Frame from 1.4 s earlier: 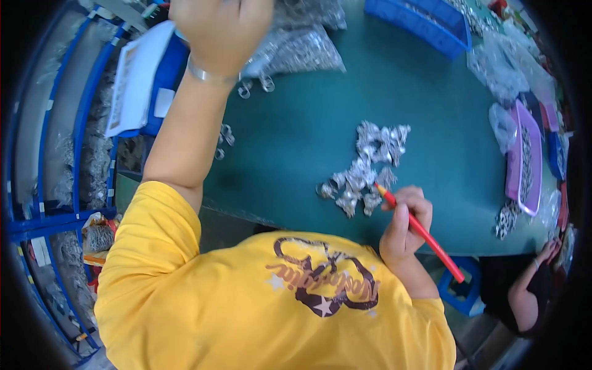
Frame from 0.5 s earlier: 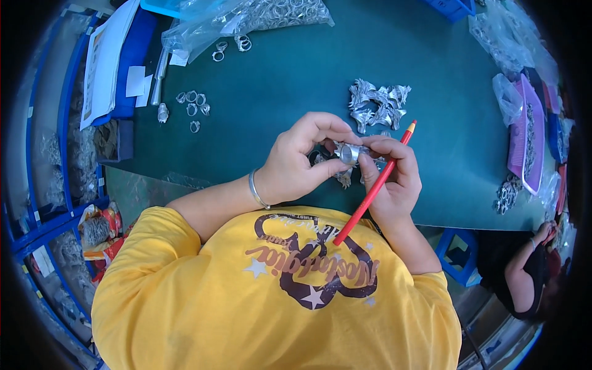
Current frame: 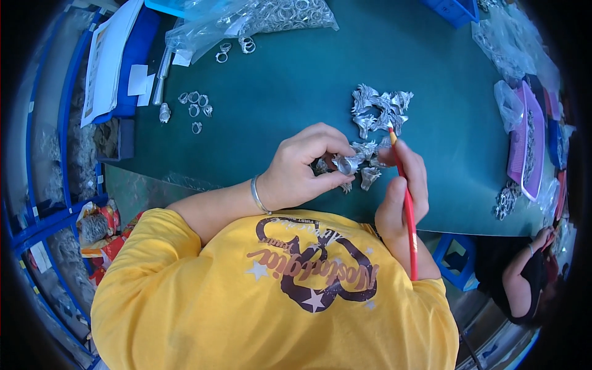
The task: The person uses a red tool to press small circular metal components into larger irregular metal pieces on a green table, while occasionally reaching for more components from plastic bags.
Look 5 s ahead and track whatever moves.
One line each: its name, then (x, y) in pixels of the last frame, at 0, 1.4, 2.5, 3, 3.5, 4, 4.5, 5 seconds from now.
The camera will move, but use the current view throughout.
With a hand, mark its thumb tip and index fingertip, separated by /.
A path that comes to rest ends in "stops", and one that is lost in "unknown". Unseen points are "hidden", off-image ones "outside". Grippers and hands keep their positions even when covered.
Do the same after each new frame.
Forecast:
red pencil: (407, 202) (388, 199) (411, 187) (406, 189) (389, 193) (409, 194) (417, 223) (411, 224)
large silver sculpted ring: (320, 165) (320, 165) (320, 165) (330, 154) (341, 155) (337, 160) (338, 168) (338, 170)
left hand: (348, 176)/(353, 151) (339, 158)/(337, 149) unknown
right hand: (390, 169)/(398, 144) (354, 174)/(369, 161) (379, 160)/(385, 159) (372, 158)/(378, 152) (350, 170)/(369, 161) (389, 159)/(391, 133) (379, 196)/(387, 193) (365, 194)/(376, 190)

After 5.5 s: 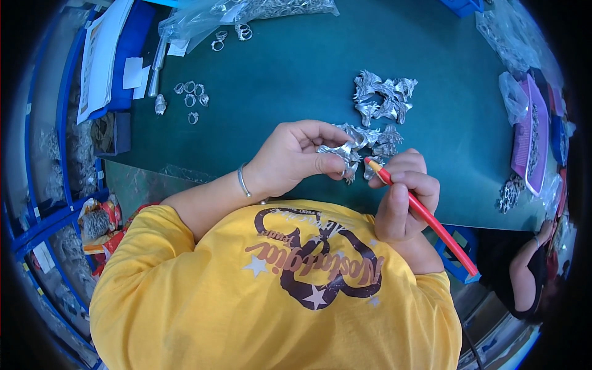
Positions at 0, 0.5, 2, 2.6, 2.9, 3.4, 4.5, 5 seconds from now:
red pencil: (425, 213) (416, 218) (409, 192) (391, 172) (378, 176) (424, 217) (384, 184) (395, 178)
large silver sculpted ring: hidden (362, 96) (362, 96) (345, 102) (345, 147) (344, 152) (360, 151) (359, 110)
left hand: (343, 165)/(350, 142) (342, 180)/(349, 143) unknown
right hand: (390, 185)/(395, 178) (366, 180)/(374, 180) (398, 156)/(413, 156) (376, 142)/(392, 133) (358, 152)/(379, 142) (392, 184)/(396, 181) (367, 162)/(394, 152) (389, 149)/(409, 152)

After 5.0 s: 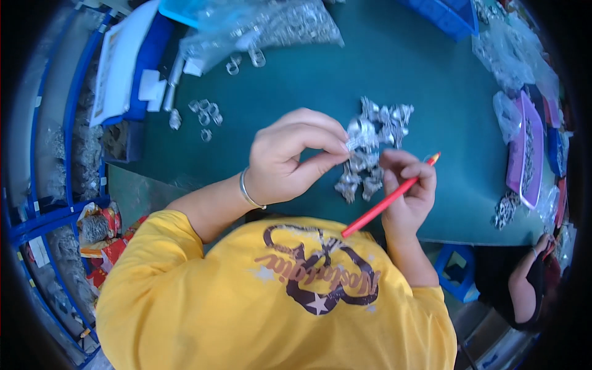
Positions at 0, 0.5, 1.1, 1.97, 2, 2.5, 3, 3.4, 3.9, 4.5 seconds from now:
red pencil: (392, 197) (397, 197) (384, 184) (422, 224) (422, 224) (424, 220) (418, 222) (430, 216) (428, 215) (423, 222)
large silver sculpted ring: (366, 138) (366, 138) (362, 132) (349, 170) (349, 170) (348, 179) (351, 174) (347, 172) (350, 178) (347, 179)
right hand: (387, 171)/(405, 173) (389, 176)/(404, 177) (380, 164)/(395, 161) (387, 195)/(398, 193) (386, 196)/(398, 197) (378, 190)/(389, 192) (374, 194)/(387, 194) (388, 187)/(397, 192) (397, 189)/(406, 191) (381, 190)/(391, 192)

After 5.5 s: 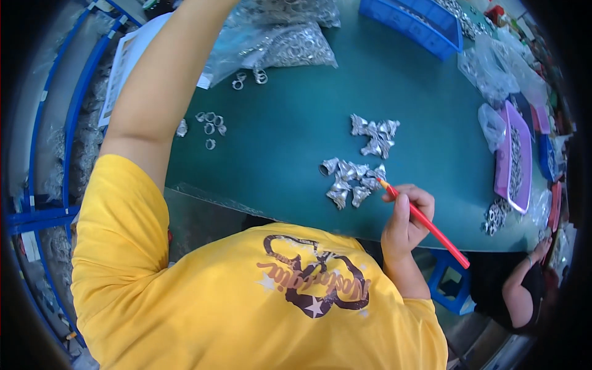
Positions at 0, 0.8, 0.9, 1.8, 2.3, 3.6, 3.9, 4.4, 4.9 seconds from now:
red pencil: (425, 221) (398, 228) (396, 229) (363, 220) (370, 215) (397, 231) (395, 229) (398, 227) (389, 221)
large silver sculpted ring: (359, 125) (323, 180) (321, 186) (337, 186) (325, 185) (330, 189) stops
left hand: outside (328, 192)/(332, 169) (324, 198)/(329, 175) (331, 205)/(336, 168) (333, 205)/(332, 175) (333, 202)/(334, 183) (333, 202)/(333, 185) (334, 203)/(335, 191) (332, 204)/(334, 184)
right hand: (400, 196)/(405, 193) (367, 201)/(369, 196) (362, 204)/(366, 203) (344, 194)/(366, 194) (353, 183)/(349, 175) (375, 211)/(374, 204) (363, 207)/(367, 205) (363, 201)/(366, 201) (359, 193)/(362, 183)

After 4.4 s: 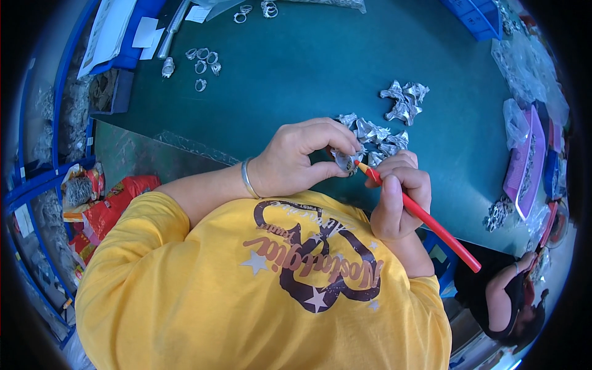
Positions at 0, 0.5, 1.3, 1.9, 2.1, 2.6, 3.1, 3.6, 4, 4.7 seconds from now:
red pencil: (421, 214) (411, 203) (439, 201) (437, 206) (444, 205) (444, 187) (432, 216) (429, 216) (422, 198) (405, 192)
large silver sculpted ring: (346, 159) (349, 155) (329, 90) hidden hidden hidden hidden hidden hidden hidden
large silver sculpted ring: hidden hidden hidden hidden hidden (372, 114) (353, 149) (350, 153) (353, 148) (370, 137)
left hand: (346, 169)/(351, 155) (344, 170)/(349, 146) (328, 100)/(321, 90) unknown
right hand: (384, 174)/(389, 175) (380, 163)/(385, 152) (417, 173)/(411, 161) (412, 172)/(412, 163) (421, 169)/(421, 161) (418, 152)/(420, 141) (391, 178)/(400, 177) (383, 176)/(392, 176) (391, 160)/(398, 150) (378, 148)/(389, 143)

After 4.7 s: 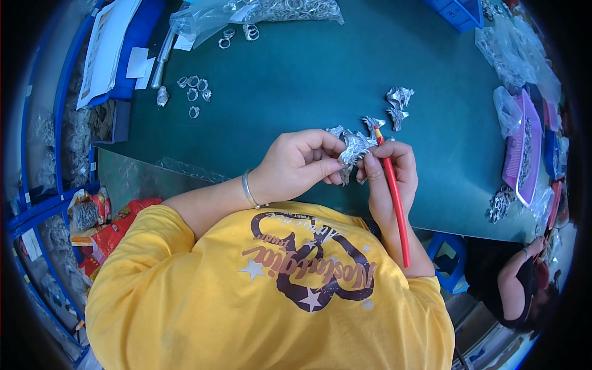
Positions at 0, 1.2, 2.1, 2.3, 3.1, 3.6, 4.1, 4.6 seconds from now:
red pencil: (396, 196) (423, 201) (414, 216) (413, 227) (415, 221) (425, 212) (397, 198) (408, 196)
large silver sculpted ring: (373, 124) (369, 123) (345, 157) (342, 162) (341, 159) (346, 159) (353, 152) (363, 140)
left hand: (341, 163)/(345, 153) (370, 127)/(371, 118) (348, 173)/(352, 147) (342, 177)/(347, 151) (339, 174)/(346, 143) (344, 175)/(354, 144) (341, 160)/(347, 142) (354, 150)/(347, 133)
right hand: (365, 157)/(376, 151) (405, 158)/(412, 155) (392, 168)/(392, 147) (372, 192)/(381, 190) (373, 184)/(382, 182) (394, 174)/(394, 172) (367, 164)/(385, 151) (385, 153)/(392, 154)

